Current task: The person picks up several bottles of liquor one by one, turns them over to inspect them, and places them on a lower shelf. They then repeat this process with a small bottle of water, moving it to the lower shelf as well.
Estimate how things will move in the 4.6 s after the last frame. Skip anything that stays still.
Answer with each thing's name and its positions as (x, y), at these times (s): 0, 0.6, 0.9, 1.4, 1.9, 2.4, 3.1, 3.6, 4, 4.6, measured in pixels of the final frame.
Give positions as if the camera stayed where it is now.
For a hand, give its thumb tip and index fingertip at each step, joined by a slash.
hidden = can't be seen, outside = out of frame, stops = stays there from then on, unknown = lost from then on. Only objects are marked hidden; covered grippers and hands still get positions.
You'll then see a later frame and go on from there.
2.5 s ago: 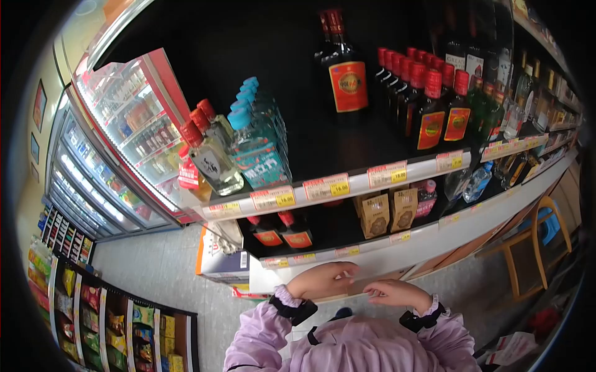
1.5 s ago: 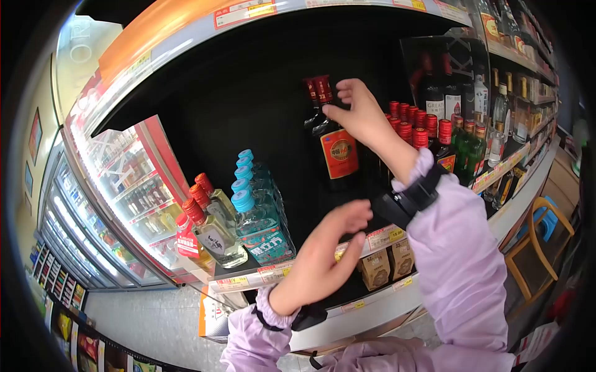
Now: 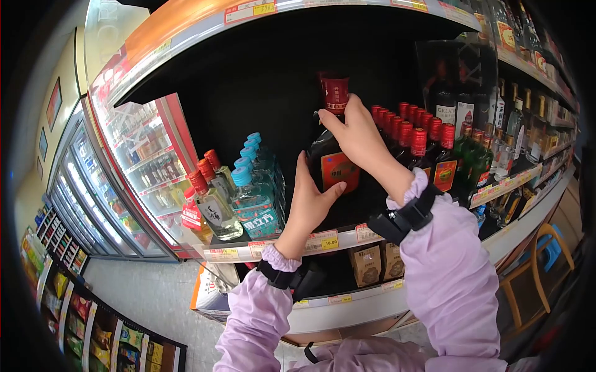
large dark liquor bottle with maroon cap and orange label: (337, 158) (350, 162) (399, 187) (425, 294) (363, 308) (340, 293) (330, 275) (330, 265) (329, 262) (331, 259)
left hand: (341, 183)/(302, 151) (361, 189)/(331, 161) (400, 233)/(357, 188) (400, 312)/(388, 280) (360, 319)/(348, 298) (338, 300)/(328, 283) (337, 283)/(320, 266) (336, 272)/(314, 262) (338, 268)/(313, 260) (335, 261)/(316, 254)
right hand: (322, 113)/(337, 110) (356, 133)/(368, 114) (442, 165)/(440, 118) (459, 333)/(460, 271) (377, 319)/(376, 297) (353, 305)/(353, 286) (337, 276)/(341, 259) (322, 248)/(326, 239) (321, 244)/(325, 235) (331, 238)/(335, 231)

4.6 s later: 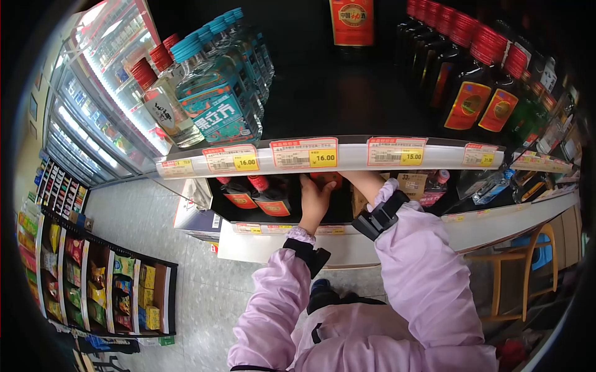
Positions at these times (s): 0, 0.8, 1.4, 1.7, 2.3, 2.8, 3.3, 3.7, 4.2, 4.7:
left hand: (331, 182)/(309, 170) (331, 178)/(312, 164) (333, 175)/(323, 163) (333, 177)/(320, 163) (323, 175)/(306, 158) (336, 222)/(337, 200) (321, 84)/(339, 51) (303, 67)/(287, 31) (303, 90)/(286, 45) (319, 88)/(300, 49)
right hand: (330, 152)/(337, 144) (330, 156)/(335, 149) (329, 154)/(333, 148) (327, 154)/(331, 148) (333, 152)/(336, 147) (352, 200)/(351, 181) (400, 86)/(393, 65) outside outside outside

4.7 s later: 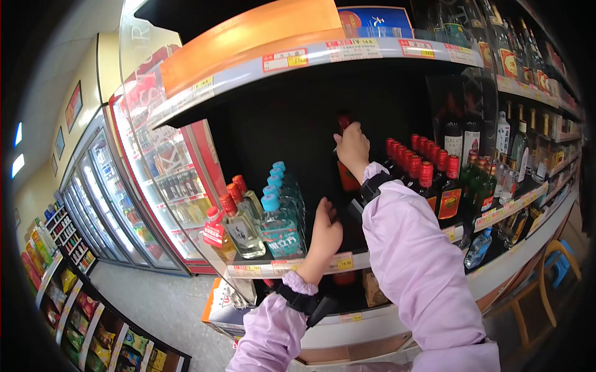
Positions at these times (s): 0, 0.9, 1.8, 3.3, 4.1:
large dark liquor bottle with maroon cap and orange label: (348, 167) (359, 187) (390, 222) (349, 296) (347, 290)
left hand: (338, 222)/(324, 197) (368, 215)/(352, 196) (385, 276)/(362, 241) (350, 307)/(337, 290) (349, 292)/(332, 275)
right hand: (336, 137)/(350, 130) (351, 169)/(368, 156) (378, 216)/(389, 177) (351, 301)/(353, 284) (343, 271)/(345, 266)

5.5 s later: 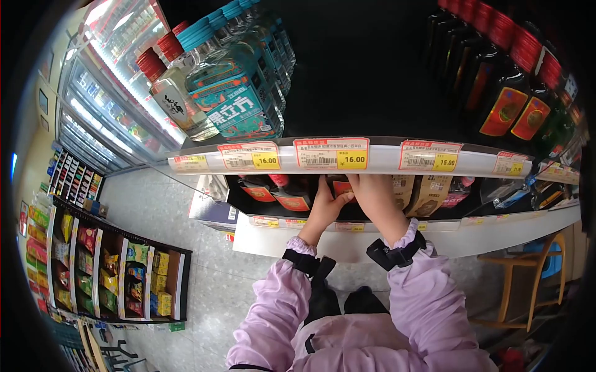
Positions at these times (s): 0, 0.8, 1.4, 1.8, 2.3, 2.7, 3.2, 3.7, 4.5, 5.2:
small dark liquor bottle with red cap and orange label: (291, 196) (291, 196) (291, 195) (292, 196) (290, 202) (282, 210) (275, 234) (304, 39) (366, 40) (377, 19)
left hand: (352, 194)/(330, 167) (302, 237)/(309, 222) (264, 213)/(259, 188) (271, 215)/(267, 183) (269, 216)/(267, 191) (271, 227)/(267, 196) (262, 274)/(266, 216) (302, 81)/outside (378, 46)/(351, 17) (366, 56)/(343, 15)
right hand: (347, 168)/(352, 164) (339, 182)/(367, 160) (283, 202)/(297, 176) (286, 203)/(295, 178) (282, 214)/(291, 187) (277, 223)/(283, 193) (241, 289)/(238, 222) (240, 5)/outside outside outside

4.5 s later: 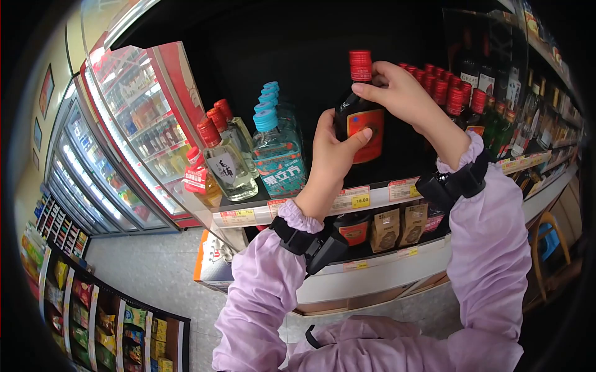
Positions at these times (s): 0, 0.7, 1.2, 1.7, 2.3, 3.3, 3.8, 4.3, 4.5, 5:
small dark liquor bottle with red cap and orange label: (361, 126) (363, 106) (360, 95) stops
small dark liquor bottle with red cap and orange label: (298, 238) (298, 238) (298, 238) (298, 238) (298, 238) (298, 238) (294, 237) (293, 245) (297, 254) (305, 262)
left hand: (370, 130)/(352, 111) (360, 134)/(341, 105) (355, 112)/(344, 99) (357, 109)/(340, 94) (364, 127)/(368, 109) (298, 261)/(303, 254) (297, 262)/(301, 251) (294, 262)/(292, 253) (298, 266)/(291, 252) (311, 280)/(308, 257)
right hand: (354, 87)/(359, 78) (350, 75)/(362, 70) (349, 69)/(358, 65) (350, 69)/(358, 65) (354, 57)/(364, 44) (308, 243)/(311, 227) (295, 225)/(304, 211) (298, 243)/(305, 227) (300, 253)/(308, 236) (310, 270)/(318, 238)

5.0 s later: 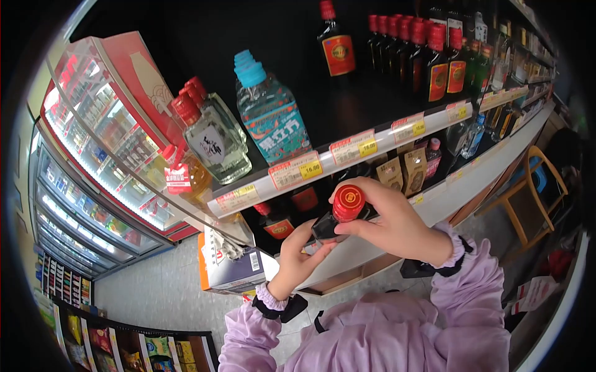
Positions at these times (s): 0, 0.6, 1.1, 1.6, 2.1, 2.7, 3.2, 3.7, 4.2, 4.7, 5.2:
small dark liquor bottle with red cap and orange label: (333, 223) (388, 59) (355, 56) (350, 54) (352, 54) (352, 54) (353, 55) (352, 55) (353, 53) (351, 53) (358, 54)
left hand: (333, 249)/(323, 225) (375, 90)/(347, 67) (353, 83)/(337, 65) (356, 75)/(337, 61) (357, 79)/(338, 63) (357, 83)/(326, 58) (359, 82)/(329, 58) (359, 84)/(330, 58) (355, 80)/(324, 55) (360, 80)/(325, 57) (356, 75)/(319, 47)
right hand: (341, 231)/(340, 192) (380, 8)/outside (335, 20)/(339, 6) (333, 24)/(336, 12) (337, 25)/(342, 9) (333, 26)/(338, 9) (333, 26)/(341, 9) (332, 26)/(339, 10) (333, 26)/(342, 11) (329, 26)/(345, 15) (325, 11)/(345, 0)

